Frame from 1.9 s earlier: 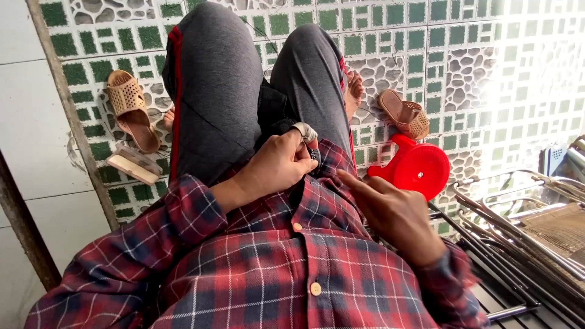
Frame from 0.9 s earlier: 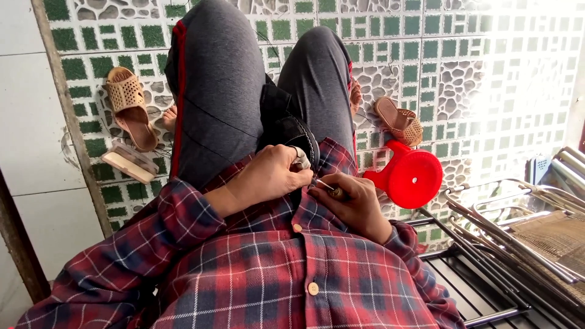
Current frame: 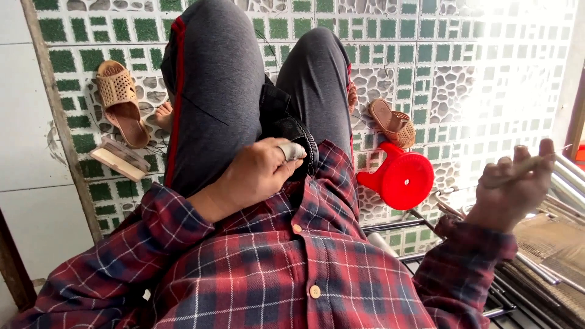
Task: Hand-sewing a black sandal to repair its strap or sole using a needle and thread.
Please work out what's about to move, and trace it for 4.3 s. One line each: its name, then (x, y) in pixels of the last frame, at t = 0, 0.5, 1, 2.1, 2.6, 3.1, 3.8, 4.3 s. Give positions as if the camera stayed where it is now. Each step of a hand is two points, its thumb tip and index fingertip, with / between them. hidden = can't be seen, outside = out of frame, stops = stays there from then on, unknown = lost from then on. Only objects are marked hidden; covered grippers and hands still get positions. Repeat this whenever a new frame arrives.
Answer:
black sandal: (287, 126) (283, 119) (292, 141) (287, 134) (284, 118) (281, 114) (285, 82) (285, 96)
sewing awl with wooden handle: (514, 171) (340, 169) (342, 165) (322, 167) hidden hidden hidden (312, 159)
black thread: (218, 119) (223, 126) (232, 102) (285, 147) (214, 112) (214, 112) (214, 112) (215, 121)
left hand: (303, 164)/(303, 153) (305, 163)/(302, 161) (320, 78)/(317, 90) (265, 140)/(261, 104) (311, 183)/(311, 147) (312, 181)/(315, 148) (301, 173)/(313, 145) (283, 169)/(267, 172)
right hand: (554, 158)/(548, 140) (312, 172)/(317, 166) (314, 167)/(318, 164) (331, 182)/(321, 159) (342, 181)/(321, 161) (332, 176)/(316, 163) (324, 179)/(313, 163) (317, 168)/(310, 152)

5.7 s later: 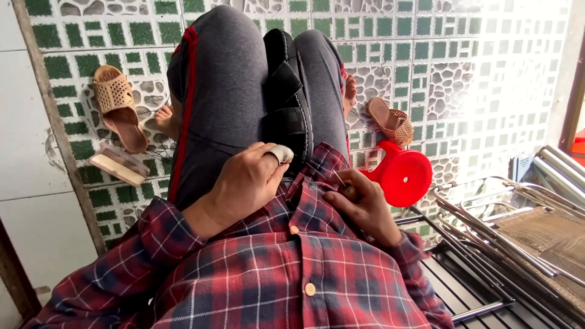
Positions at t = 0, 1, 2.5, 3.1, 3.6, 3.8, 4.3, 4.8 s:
black sandal: (287, 101) (273, 98) (287, 96) (291, 100) (289, 97) (289, 97) (289, 81) (283, 76)
sewing awl with wooden handle: (348, 190) (326, 179) (317, 176) (325, 173) (331, 170) (334, 169) (340, 166) (342, 160)
black thread: (224, 144) hidden hidden (217, 138) (220, 139) (214, 141) (231, 120) (231, 123)
left hand: (287, 166)/(286, 159) (277, 153)/(270, 148) (294, 158)/(288, 173) (286, 153)/(285, 159) (294, 163)/(280, 163) (296, 166)/(285, 167) (342, 116)/(338, 116) (342, 78)/(333, 90)
right hand: (326, 197)/(330, 181) (308, 190)/(306, 186) (318, 189)/(312, 175) (391, 160)/(383, 146) (350, 163)/(355, 135) (312, 170)/(318, 160) (315, 172)/(318, 169) (315, 165)/(318, 165)

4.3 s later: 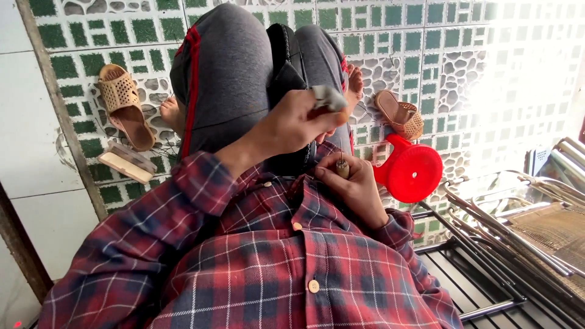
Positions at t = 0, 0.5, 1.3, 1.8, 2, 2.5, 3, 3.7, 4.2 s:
black sandal: (288, 80) (282, 76) (290, 99) (289, 91) (287, 90) (286, 87) (284, 87) (281, 100) (285, 91)
black thread: (229, 123) (231, 125) (225, 114) (226, 114) (226, 114) (226, 114) (226, 114) (225, 127) (225, 137)
left hand: (342, 118)/(338, 119) (343, 76)/(333, 90) (154, 90)/(122, 71) (304, 174)/(304, 145) (305, 173)/(308, 144) (308, 171)/(314, 143) (306, 171)/(313, 143) (273, 178)/(277, 180) (294, 167)/(290, 165)
right hand: (316, 174)/(319, 170) (316, 166)/(319, 166) (325, 184)/(316, 157) (329, 181)/(316, 158) (332, 179)/(317, 156) (333, 178)/(316, 157) (320, 175)/(311, 159) (310, 176)/(307, 160) (321, 176)/(311, 163)

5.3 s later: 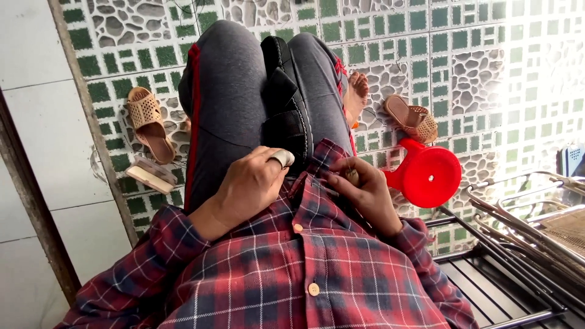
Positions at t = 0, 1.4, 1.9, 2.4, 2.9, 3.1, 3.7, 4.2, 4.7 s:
black sandal: (287, 102) (288, 102) (287, 102) (287, 101) (291, 100) (290, 99) (282, 75) (284, 78) (282, 81)
sewing awl with wooden handle: (351, 175) (317, 179) hidden hidden hidden (341, 161) (344, 164) (344, 158) (355, 150)
left hand: (287, 169)/(288, 164) (297, 158)/(292, 167) (292, 154)/(287, 164) (293, 156)/(290, 165) (295, 164)/(295, 158) (297, 165)/(290, 161) (302, 94)/(305, 103) (343, 59)/(326, 78) (312, 146)/(325, 145)
right hand: (327, 180)/(330, 170) (317, 186)/(314, 177) (404, 162)/(393, 152) (348, 166)/(335, 161) (444, 131)/(459, 110) (321, 171)/(327, 150) (315, 168)/(318, 164) (316, 161)/(320, 162) (327, 161)/(331, 164)

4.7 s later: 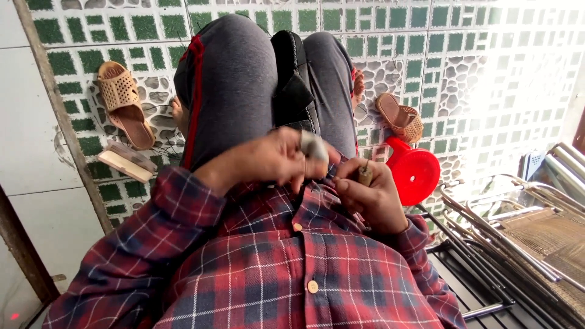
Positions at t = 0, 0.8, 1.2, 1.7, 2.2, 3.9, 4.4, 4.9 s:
black sandal: (294, 93) (297, 108) (296, 99) (294, 97) (291, 94) hidden (298, 106) (290, 99)
black thread: hidden (299, 165) (226, 130) (226, 130) (226, 130) hidden hidden hidden
left hand: (323, 169)/(335, 167) (282, 158)/(283, 129) (309, 182)/(313, 150) (310, 182)/(316, 152) (307, 181)/(311, 151) unknown
right hand: (335, 183)/(338, 185) (334, 191)/(324, 165) (338, 190)/(323, 166) (340, 184)/(319, 165) (324, 182)/(315, 167) unknown

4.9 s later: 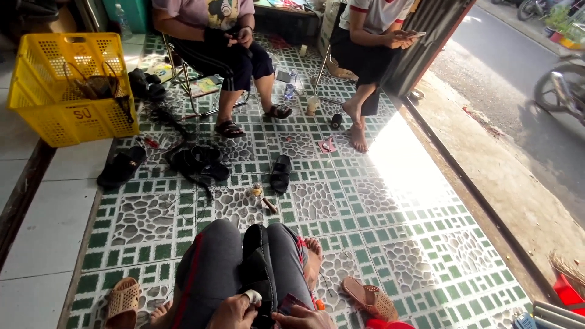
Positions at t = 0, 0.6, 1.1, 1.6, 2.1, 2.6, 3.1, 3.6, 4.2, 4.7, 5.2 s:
black sandal: (259, 270) (260, 271) (259, 271) (259, 271) (259, 272) (257, 266) (259, 257) stops
sewing awl with wooden handle: hidden hidden hidden hidden hidden hidden hidden hidden (274, 300) (318, 306) (288, 317)
left hand: (253, 312)/(258, 306) outside/(264, 320) (257, 328)/(262, 317) outside/(263, 317) outside/(273, 325) (264, 303)/(265, 295) (281, 274)/(278, 270) (266, 294)/(269, 289) (264, 307)/(262, 306) (272, 300)/(273, 289) (264, 307)/(266, 297)
right hand: (282, 326)/(271, 313) (281, 327)/(275, 313) (282, 327)/(274, 314) (282, 328)/(274, 314) (282, 328)/(277, 317) (282, 321)/(272, 309) (280, 317)/(277, 297) (287, 313)/(279, 298) (286, 312)/(276, 299) (332, 319)/(318, 306) (290, 328)/(285, 319)

